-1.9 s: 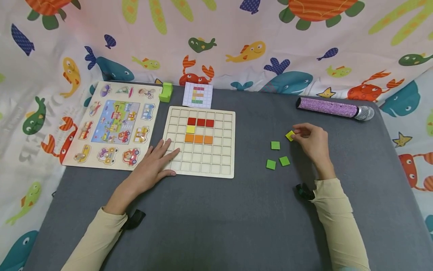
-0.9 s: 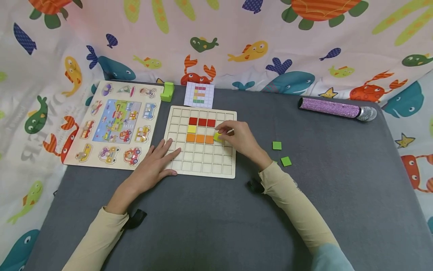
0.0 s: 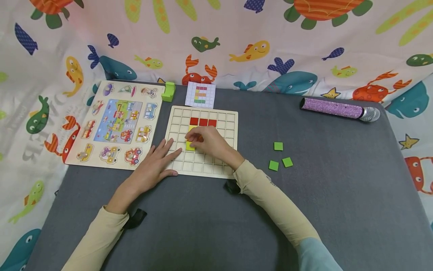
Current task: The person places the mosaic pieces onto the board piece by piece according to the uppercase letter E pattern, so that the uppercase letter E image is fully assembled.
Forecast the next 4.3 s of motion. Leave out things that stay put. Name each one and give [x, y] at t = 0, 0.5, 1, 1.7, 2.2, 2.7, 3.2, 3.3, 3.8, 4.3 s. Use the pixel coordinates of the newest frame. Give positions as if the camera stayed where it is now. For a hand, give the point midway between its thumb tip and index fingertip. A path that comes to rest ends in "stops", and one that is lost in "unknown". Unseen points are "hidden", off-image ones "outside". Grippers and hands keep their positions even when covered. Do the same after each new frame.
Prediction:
green square mosaic tile: [278, 146] [278, 146] [278, 146] [278, 146] [278, 146] [278, 147] [246, 142] [241, 141] [213, 145] [190, 156]
right hand: [190, 143] [190, 145] [193, 142] [255, 141] [275, 143] [275, 143] [245, 138] [240, 137] [210, 142] [188, 151]

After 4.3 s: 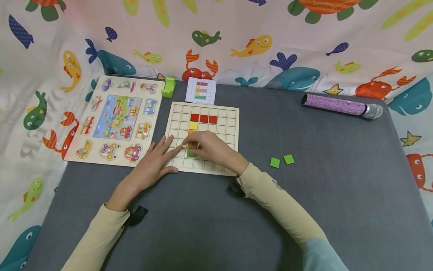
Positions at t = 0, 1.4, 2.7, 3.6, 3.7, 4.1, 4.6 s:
green square mosaic tile: [289, 159] [289, 159] [289, 159] [269, 143] [262, 141] [232, 140] [202, 148]
right hand: [188, 148] [198, 143] [288, 157] [267, 137] [260, 135] [230, 135] [201, 144]

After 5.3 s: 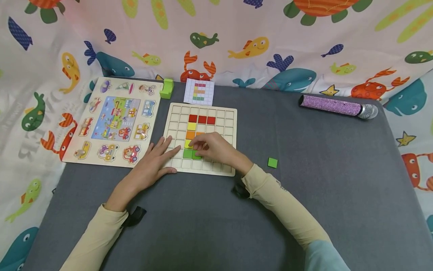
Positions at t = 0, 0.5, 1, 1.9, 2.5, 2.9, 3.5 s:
green square mosaic tile: [273, 163] [273, 163] [273, 162] [273, 162] [257, 155] [230, 152] hidden
right hand: [195, 151] [198, 151] [235, 145] [270, 159] [255, 151] [228, 148] unknown

